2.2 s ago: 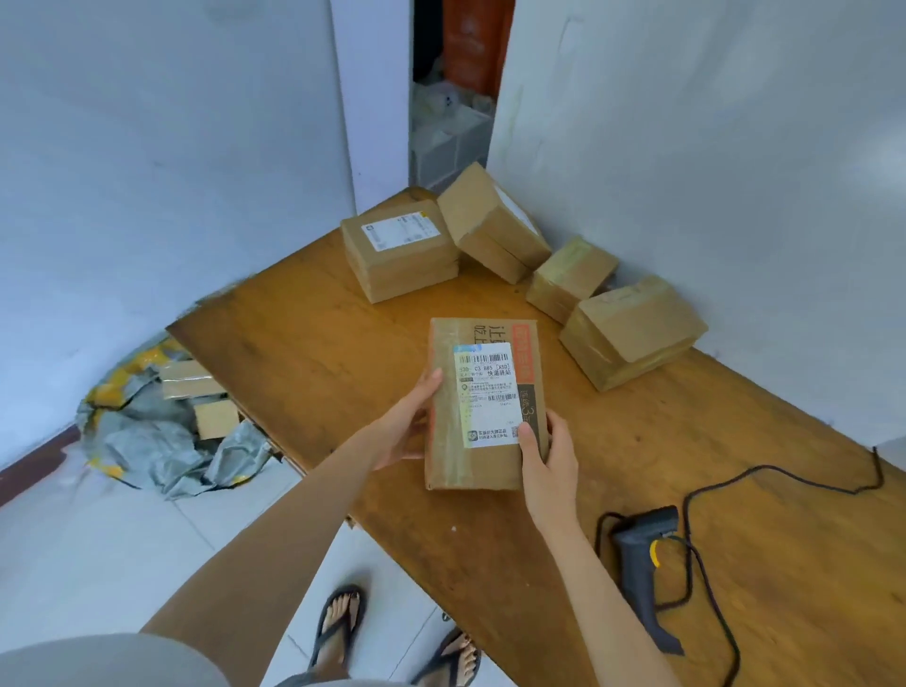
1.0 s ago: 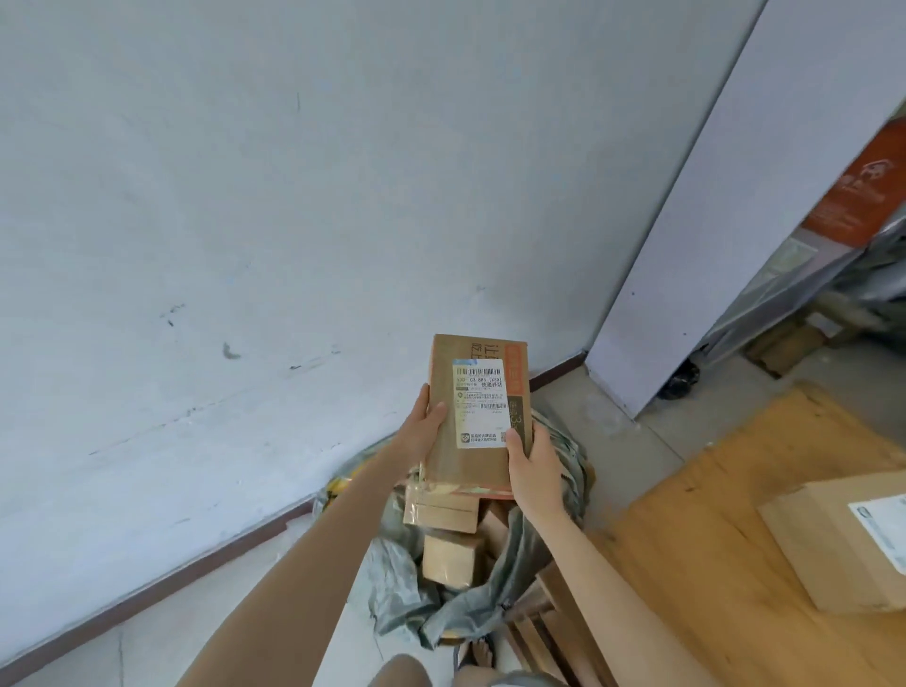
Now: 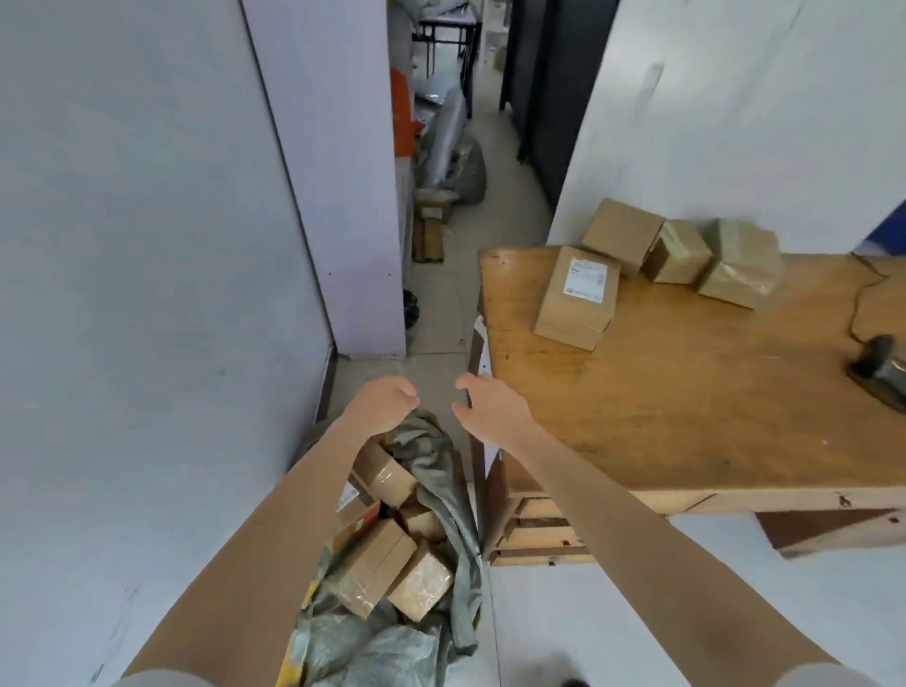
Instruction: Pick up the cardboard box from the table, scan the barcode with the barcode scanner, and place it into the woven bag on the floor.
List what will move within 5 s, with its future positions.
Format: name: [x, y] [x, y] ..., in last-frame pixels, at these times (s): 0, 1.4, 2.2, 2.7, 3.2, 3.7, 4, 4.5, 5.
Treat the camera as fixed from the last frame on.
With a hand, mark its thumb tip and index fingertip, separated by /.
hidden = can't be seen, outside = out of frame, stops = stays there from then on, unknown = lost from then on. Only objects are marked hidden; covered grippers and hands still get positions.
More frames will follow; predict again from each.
cardboard box marked 5-1: [740, 262] [740, 262] [739, 264] [776, 285] [807, 345] [772, 306] [781, 317] [809, 368] [785, 340]
black corded barcode scanner: [881, 371] [881, 371] [881, 371] [881, 371] [881, 371] [881, 371] [881, 371] [881, 371] [903, 377]
left hand: [408, 395]/[415, 401] [752, 299]/[735, 286] [767, 275]/[737, 251] [821, 310]/[802, 243] [891, 286]/[806, 280] [814, 284]/[770, 301] [830, 292]/[753, 315] [895, 329]/[818, 334] [851, 314]/[782, 313]
right hand: [456, 397]/[457, 381] [813, 296]/[808, 282] [792, 281]/[788, 256] [850, 253]/[856, 235] [904, 274]/[876, 270] outside/[857, 297] [892, 288]/[856, 277] [883, 287]/[856, 284] [893, 386]/[900, 368]

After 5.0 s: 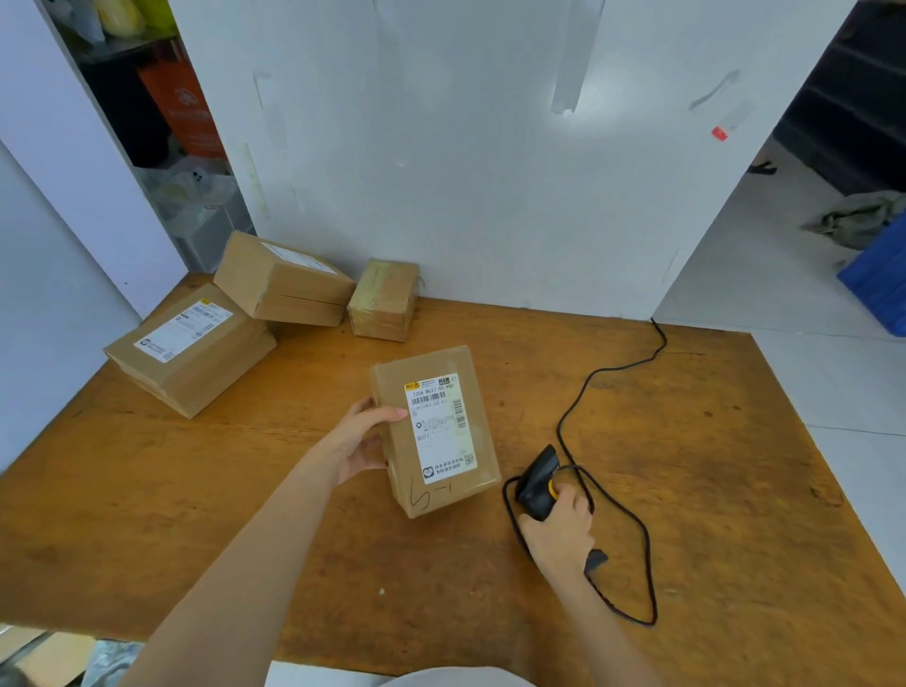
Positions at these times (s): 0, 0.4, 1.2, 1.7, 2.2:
cardboard box marked 5-1: [436, 429] [447, 424] [455, 426] [444, 426] [410, 430]
black corded barcode scanner: [552, 503] [543, 463] [500, 485] [542, 474] [524, 491]
left hand: [411, 417]/[389, 399] [424, 407]/[405, 388] [437, 416]/[408, 386] [425, 413]/[394, 390] [381, 407]/[361, 398]
right hand: [522, 515]/[557, 489] [524, 478]/[547, 452] [489, 487]/[473, 473] [514, 479]/[535, 476] [506, 482]/[537, 458]

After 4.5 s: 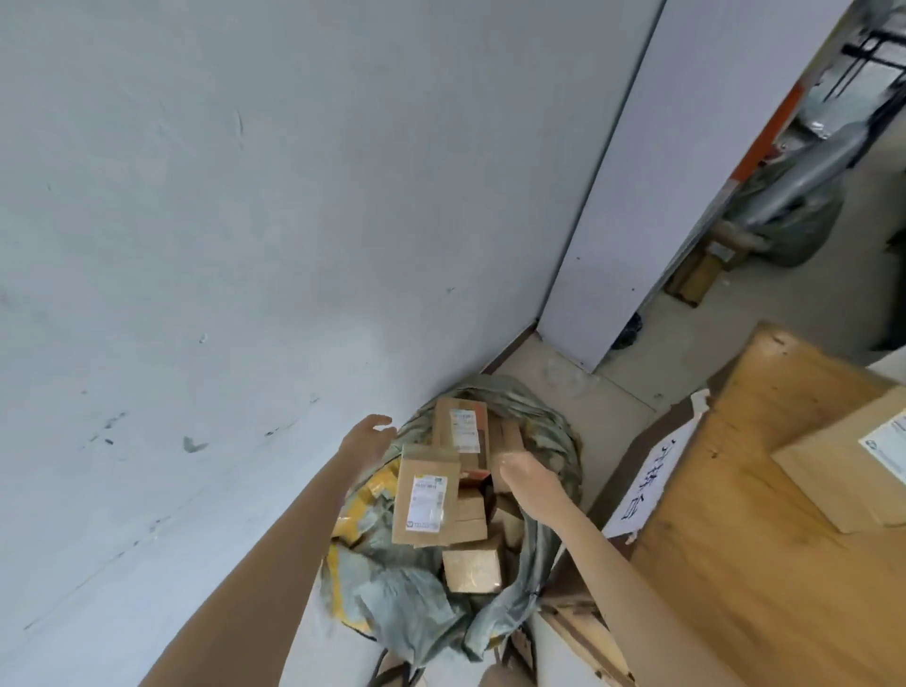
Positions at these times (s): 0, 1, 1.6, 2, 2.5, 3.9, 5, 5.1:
cardboard box with white label: [856, 467] [856, 467] [856, 467] [856, 467] [864, 453] outside outside outside
left hand: [395, 430]/[392, 424] [488, 520]/[491, 524] outside/[816, 644] outside/[890, 494] outside/[879, 430] outside outside outside
right hand: [505, 462]/[505, 465] [577, 622]/[570, 616] outside outside outside outside outside outside

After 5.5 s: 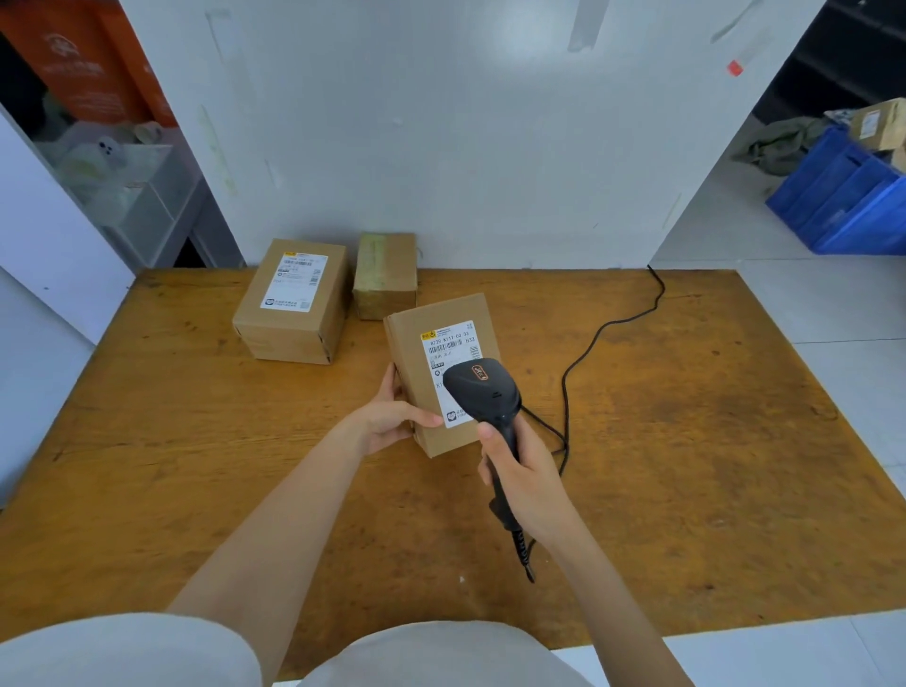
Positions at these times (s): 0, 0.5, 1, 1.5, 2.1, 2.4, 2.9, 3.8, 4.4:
cardboard box with white label: [446, 373] [449, 373] [443, 371] [410, 365] [271, 381] [69, 453] outside outside outside
black corded barcode scanner: [493, 422] [489, 424] [545, 436] stops
left hand: [441, 431]/[405, 362] [441, 431]/[408, 358] [433, 427]/[396, 361] [395, 420]/[352, 363] [208, 437]/[169, 408] outside outside outside outside
right hand: [478, 426]/[471, 424] [476, 428]/[469, 429] [520, 446]/[546, 437] [500, 417]/[523, 383] [266, 401]/[287, 363] outside/[4, 440] outside outside outside

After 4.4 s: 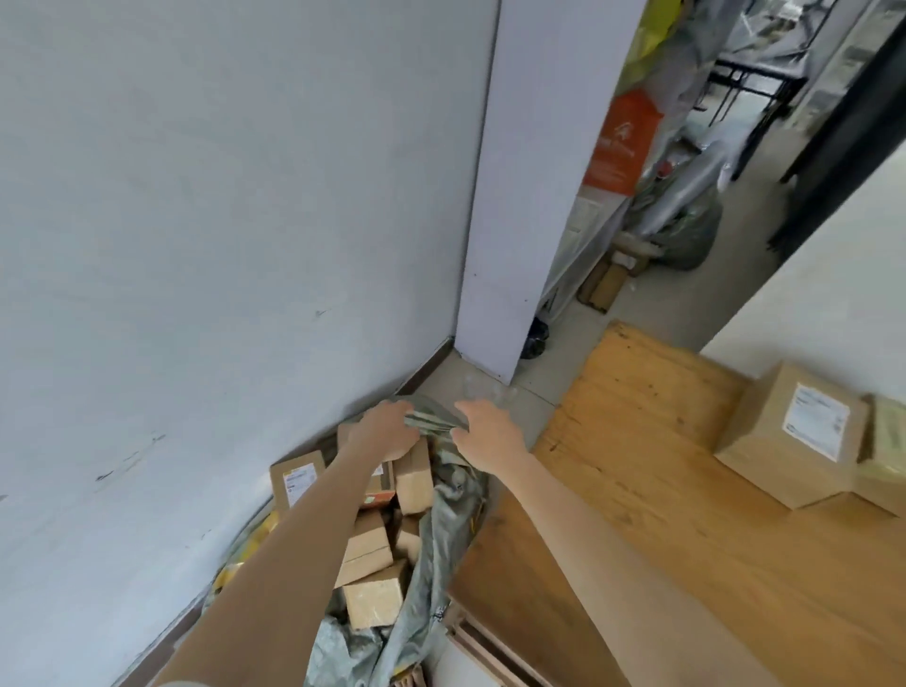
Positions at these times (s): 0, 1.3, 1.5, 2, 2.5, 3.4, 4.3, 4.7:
tall cardboard box with white label: [793, 433] [794, 434] [787, 432] [796, 521] [852, 602] [879, 595] [866, 581] [834, 563]
left hand: [413, 426]/[411, 409] [811, 482]/[792, 421] [810, 474]/[781, 420] [872, 559]/[829, 574] outside/[878, 629] outside outside/[903, 573] outside/[867, 556]
right hand: [456, 424]/[457, 398] [886, 511]/[882, 467] [864, 487]/[861, 460] outside outside outside outside outside

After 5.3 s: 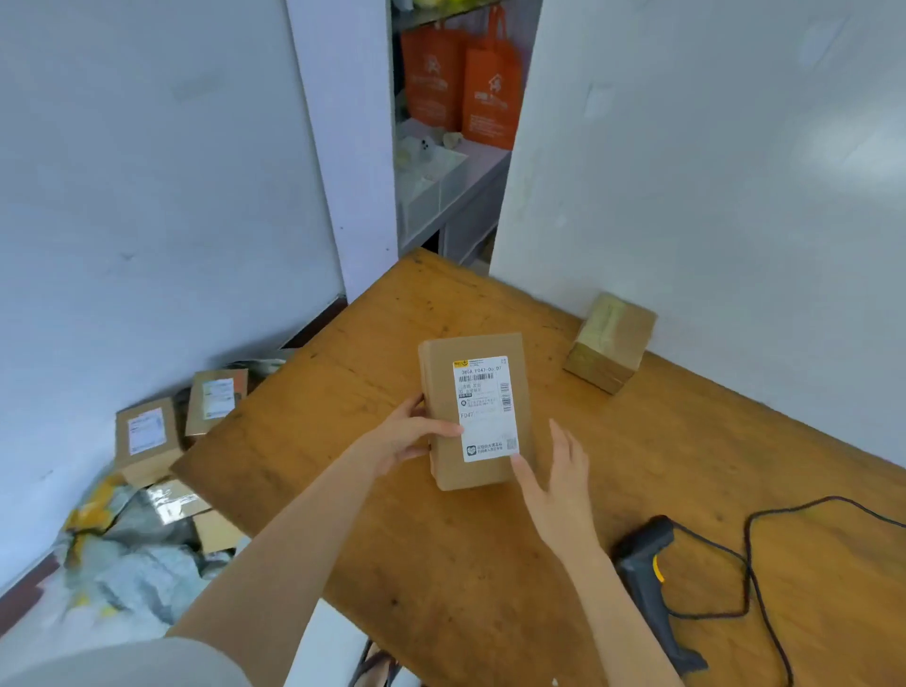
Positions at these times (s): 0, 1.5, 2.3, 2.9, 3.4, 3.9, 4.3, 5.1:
tall cardboard box with white label: [476, 409] [261, 439] [261, 439] hidden hidden hidden hidden hidden
small cardboard box with yellowish tape: [610, 341] [610, 341] [610, 341] [610, 341] [604, 342] [601, 357] [590, 412] [552, 451]
left hand: [461, 435]/[431, 396] [68, 388]/[85, 397] [272, 301]/[281, 315] [522, 368]/[522, 343] [580, 364]/[574, 315] [603, 365]/[589, 328] [594, 416]/[579, 362] [504, 364]/[525, 407]
right hand: [515, 456]/[550, 421] [161, 355]/[183, 349] [291, 331]/[307, 326] [591, 380]/[603, 363] [621, 367]/[637, 338] [623, 349]/[637, 342] [653, 358]/[673, 375] [608, 433]/[595, 445]

